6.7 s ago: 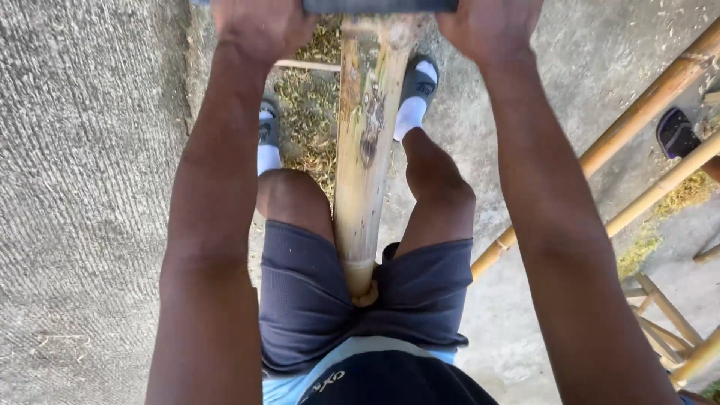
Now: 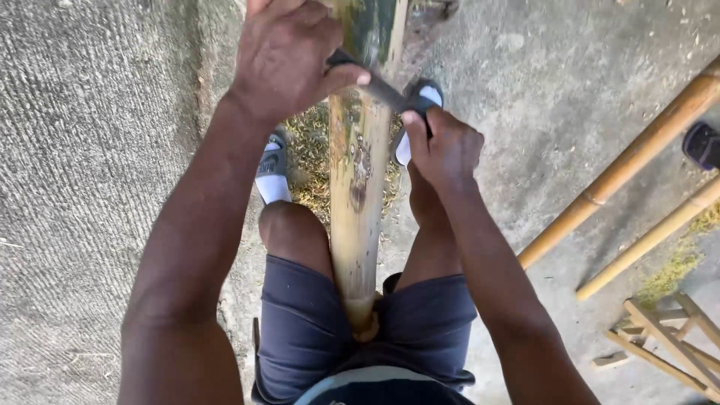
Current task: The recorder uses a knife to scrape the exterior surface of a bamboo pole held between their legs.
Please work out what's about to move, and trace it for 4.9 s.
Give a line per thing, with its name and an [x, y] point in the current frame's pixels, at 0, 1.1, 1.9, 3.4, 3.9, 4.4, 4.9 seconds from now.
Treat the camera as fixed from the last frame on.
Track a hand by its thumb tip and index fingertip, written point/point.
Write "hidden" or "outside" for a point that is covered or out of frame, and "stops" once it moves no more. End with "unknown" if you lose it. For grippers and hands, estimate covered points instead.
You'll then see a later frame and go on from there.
dark metal scraping knife: [378, 87] [388, 60] [396, 81] [393, 89] [382, 110] [384, 48] [376, 66]
left hand: [363, 78]/[328, 40] [357, 63]/[339, 37] [392, 75]/[348, 36] [383, 109]/[333, 86] [371, 87]/[332, 72] unknown
right hand: [409, 98]/[424, 115] [408, 79]/[425, 100] [426, 99]/[427, 114] [419, 107]/[427, 121] [419, 103]/[437, 112] [416, 82]/[440, 98] [412, 82]/[439, 96]

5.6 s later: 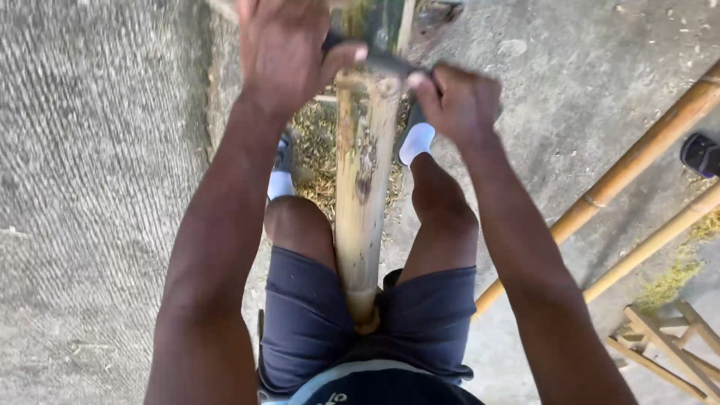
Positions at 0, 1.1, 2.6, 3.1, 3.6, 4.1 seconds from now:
dark metal scraping knife: [378, 58] [381, 60] [377, 80] [390, 58] [393, 55] [399, 65]
left hand: [358, 65]/[315, 41] [367, 56]/[323, 39] [365, 63]/[330, 39] [381, 65]/[336, 45] [381, 66]/[345, 43] [387, 71]/[351, 36]
right hand: [413, 77]/[438, 94] [411, 85]/[434, 101] [410, 99]/[425, 118] [407, 97]/[423, 113] [415, 84]/[426, 97] [417, 90]/[424, 105]

